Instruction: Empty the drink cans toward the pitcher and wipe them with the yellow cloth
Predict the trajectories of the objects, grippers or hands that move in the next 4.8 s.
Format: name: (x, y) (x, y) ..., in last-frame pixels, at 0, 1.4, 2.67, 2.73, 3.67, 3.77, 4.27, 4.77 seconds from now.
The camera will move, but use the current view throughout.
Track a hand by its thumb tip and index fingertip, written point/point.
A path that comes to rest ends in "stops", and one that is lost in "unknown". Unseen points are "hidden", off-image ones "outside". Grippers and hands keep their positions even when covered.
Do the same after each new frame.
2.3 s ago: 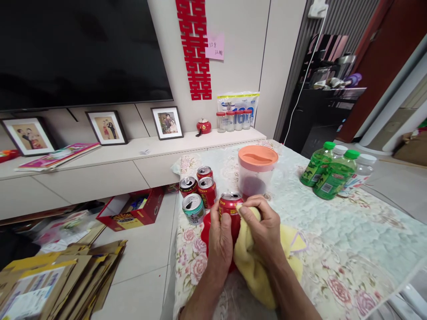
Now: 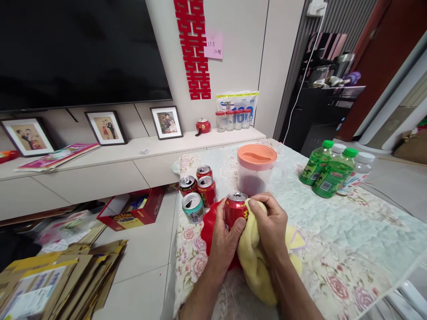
red can with yellow lettering: (236, 212) (245, 223) (239, 214) (238, 213) (229, 214) (228, 214) (231, 214) (236, 219)
left hand: (242, 214)/(229, 196) (239, 226)/(233, 202) (226, 211)/(225, 203) (225, 210)/(226, 203) unknown
right hand: (250, 199)/(250, 202) (249, 191)/(245, 201) (257, 196)/(241, 192) (258, 198)/(244, 192) (245, 194)/(232, 206) (245, 196)/(230, 204) (246, 212)/(238, 196) (248, 194)/(235, 199)

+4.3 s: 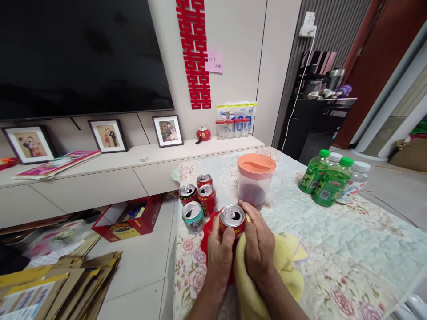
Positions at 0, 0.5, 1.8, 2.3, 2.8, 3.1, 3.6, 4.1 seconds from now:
red can with yellow lettering: (232, 224) (237, 229) (235, 231) (232, 231) (228, 234) (216, 225) (231, 225) (281, 227)
yellow cloth: (257, 279) (258, 273) (256, 273) (258, 278) (259, 273) (270, 266) (279, 263) hidden
left hand: (230, 222)/(231, 211) (224, 220)/(226, 219) (221, 227)/(221, 221) (240, 230)/(222, 218) (242, 243)/(221, 217) (225, 230)/(203, 208) (243, 229)/(221, 212) unknown
right hand: (247, 222)/(239, 206) (249, 204)/(236, 209) (246, 203)/(236, 221) (247, 207)/(237, 220) (236, 208)/(237, 224) (226, 222)/(230, 228) (242, 234)/(240, 210) (275, 240)/(279, 224)

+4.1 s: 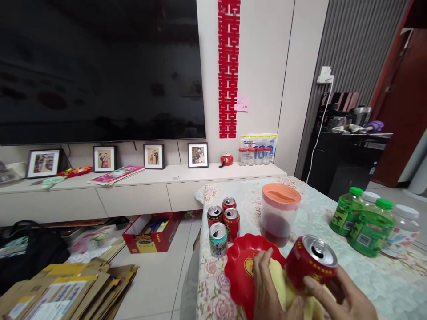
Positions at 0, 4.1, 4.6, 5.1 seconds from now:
red can with yellow lettering: (310, 264) (415, 257) stops

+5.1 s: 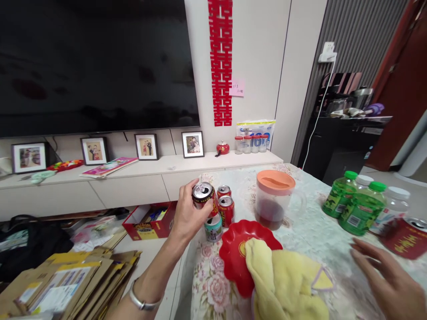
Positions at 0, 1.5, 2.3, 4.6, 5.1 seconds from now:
red can with black top band: (204, 198) (250, 242) (251, 238) (257, 242) (257, 242)
left hand: (208, 198)/(199, 179) (257, 249)/(242, 227) (257, 245)/(242, 222) (259, 251)/(246, 225) (259, 252)/(246, 225)
right hand: (353, 247)/(351, 242) (305, 220)/(305, 210) (304, 187)/(305, 202) unknown

